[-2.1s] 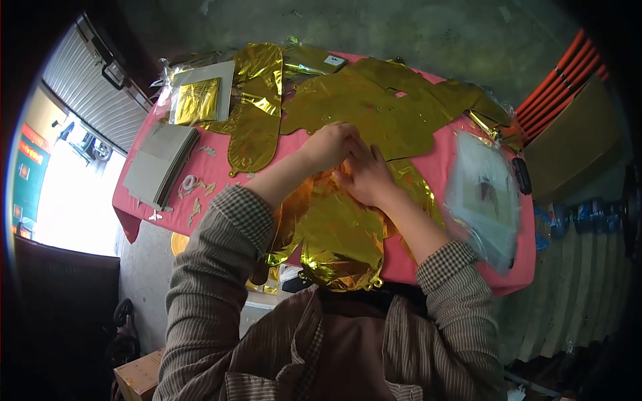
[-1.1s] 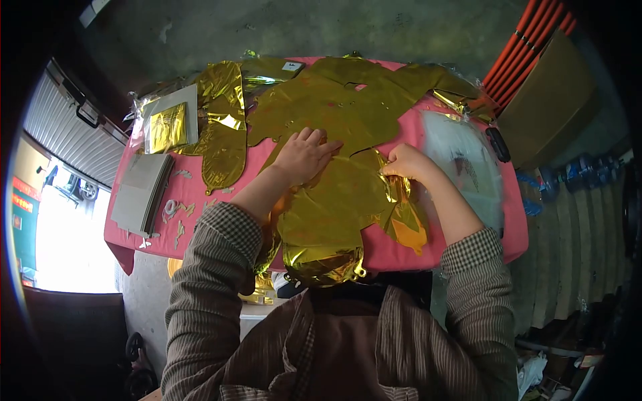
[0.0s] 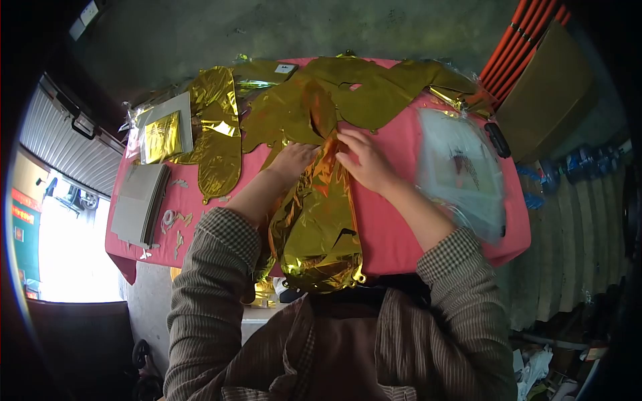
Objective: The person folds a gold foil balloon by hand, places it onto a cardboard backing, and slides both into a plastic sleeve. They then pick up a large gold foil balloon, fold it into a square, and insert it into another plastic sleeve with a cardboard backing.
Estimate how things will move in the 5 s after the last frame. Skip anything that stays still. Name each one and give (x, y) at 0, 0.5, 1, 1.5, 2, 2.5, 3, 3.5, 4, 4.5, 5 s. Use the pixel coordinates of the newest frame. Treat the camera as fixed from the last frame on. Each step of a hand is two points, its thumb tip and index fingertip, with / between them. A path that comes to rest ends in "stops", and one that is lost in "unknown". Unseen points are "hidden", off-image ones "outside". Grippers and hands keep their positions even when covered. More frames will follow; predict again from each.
large gold foil balloon: (321, 195) (319, 204) (319, 205) (308, 207) (301, 218) (300, 218) (301, 216) (298, 212) (307, 205) (309, 193) (309, 188)
left hand: (299, 166)/(316, 149) (300, 164)/(313, 151) (297, 176)/(315, 149) (294, 167)/(297, 154) (333, 286)/(341, 259) (358, 280)/(366, 256) (357, 280)/(364, 258) (352, 278)/(358, 260) (327, 159)/(331, 139) (329, 144)/(331, 125) (331, 142)/(335, 121)
right hand: (339, 154)/(339, 134) (329, 166)/(338, 131) (325, 195)/(333, 156) (325, 195)/(333, 158) unknown

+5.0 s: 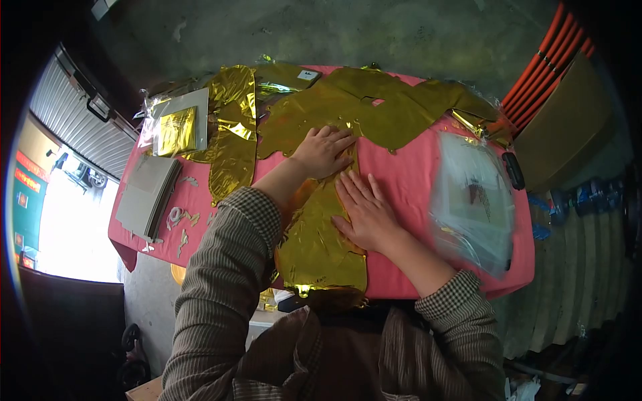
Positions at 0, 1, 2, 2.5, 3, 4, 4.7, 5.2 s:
large gold foil balloon: (321, 203) (322, 215) (318, 233) (322, 227) (325, 224) (321, 225) (320, 227) (323, 233)
left hand: (348, 158)/(354, 136) (309, 224)/(316, 195) (300, 293)/(294, 266) (301, 231)/(297, 203) (320, 230)/(320, 189) (303, 253)/(302, 211) (307, 216)/(311, 182) (282, 290)/(298, 257)
right hand: (334, 218)/(341, 179) (331, 225)/(337, 182) (330, 229)/(331, 185) (338, 218)/(331, 185) (340, 216)/(330, 184) (332, 224)/(323, 189) unknown

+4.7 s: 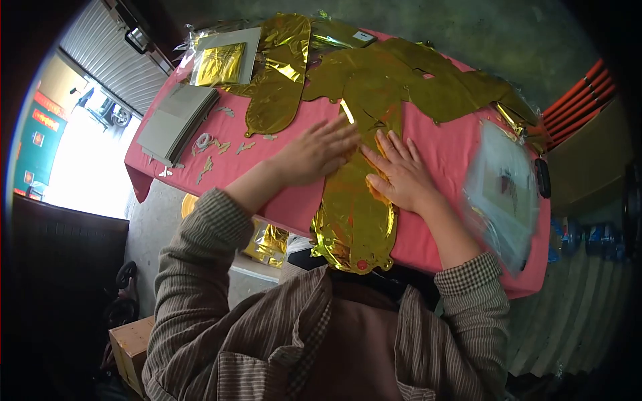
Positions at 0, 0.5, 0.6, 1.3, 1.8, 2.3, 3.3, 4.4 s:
large gold foil balloon: (356, 175) (362, 179) (362, 180) (363, 176) (371, 128) (380, 126) (365, 187) (375, 136)
left hand: (345, 162)/(357, 129) (305, 232)/(331, 198) (314, 232)/(343, 199) (325, 178)/(340, 171) (344, 149)/(342, 148) (351, 147)/(342, 145) (335, 185)/(344, 179) (362, 177)/(374, 150)

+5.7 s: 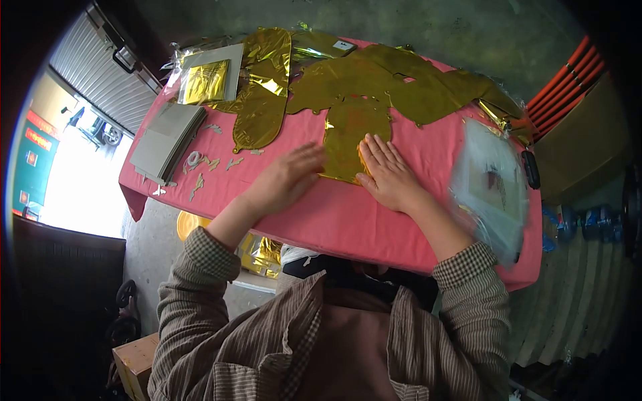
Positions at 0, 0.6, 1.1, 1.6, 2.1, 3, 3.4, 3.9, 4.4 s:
large gold foil balloon: (354, 143) (356, 145) (359, 144) (357, 142) (359, 157) (359, 200) (361, 211) (360, 211) (355, 211)
left hand: (314, 177)/(323, 156) (346, 165)/(351, 154) (343, 162)/(352, 145) (343, 164)/(352, 145) (326, 135)/(317, 121) (327, 172)/(326, 168) (325, 194)/(343, 179) (330, 225)/(345, 203) (329, 224)/(345, 202)

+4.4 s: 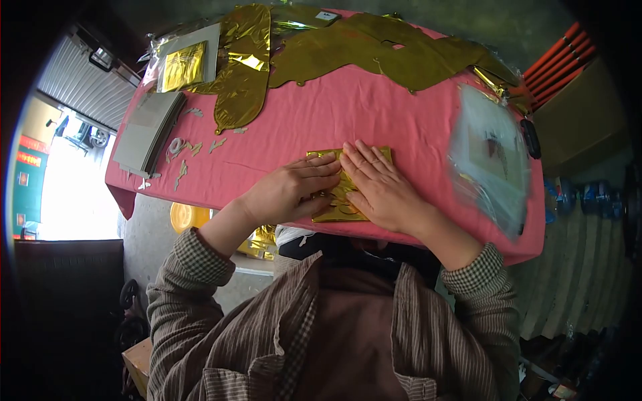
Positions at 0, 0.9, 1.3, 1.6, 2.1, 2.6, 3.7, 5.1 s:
large gold foil balloon: (349, 184) (352, 185) (355, 183) (358, 186) (362, 187) (361, 187) (355, 186) (355, 186)
left hand: (321, 201)/(337, 176) (316, 193)/(330, 167) (360, 191)/(368, 140) (363, 198)/(382, 160) (361, 196)/(379, 158) (363, 200)/(373, 158) (356, 186)/(363, 165) (370, 210)/(377, 167)
right hand: (351, 193)/(346, 153) (351, 194)/(347, 154) (351, 196)/(346, 156) (383, 170)/(384, 139) (406, 177)/(406, 163) (398, 182)/(394, 173) (393, 170)/(390, 161) (375, 193)/(380, 148)

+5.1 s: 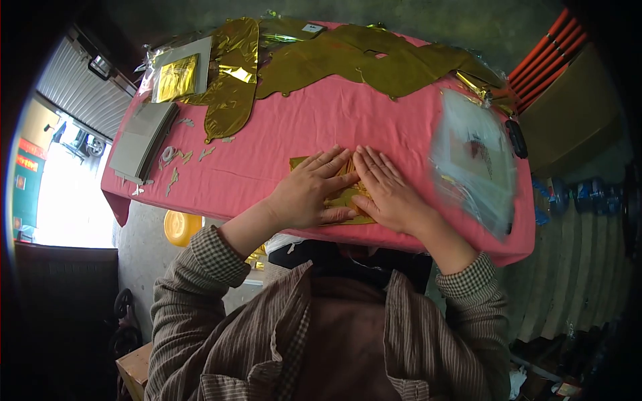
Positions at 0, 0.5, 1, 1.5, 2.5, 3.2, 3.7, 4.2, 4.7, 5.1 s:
large gold foil balloon: (336, 190) (334, 189) (328, 191) (329, 190) (338, 156) (327, 171) (326, 171) (331, 169) (335, 166) (391, 111)
grey cardboard backing sheet: (140, 140) (140, 140) (140, 140) (140, 140) (140, 140) (139, 133) (137, 137) (136, 136) (128, 112) (300, 170)
left hand: (351, 213)/(357, 171) (334, 220)/(343, 171) unknown
right hand: (355, 196)/(360, 153) (356, 200)/(362, 155) (341, 191)/(346, 152) (346, 198)/(353, 157) (363, 149)/(362, 144) (373, 175)/(362, 171) (369, 174)/(360, 171) unknown

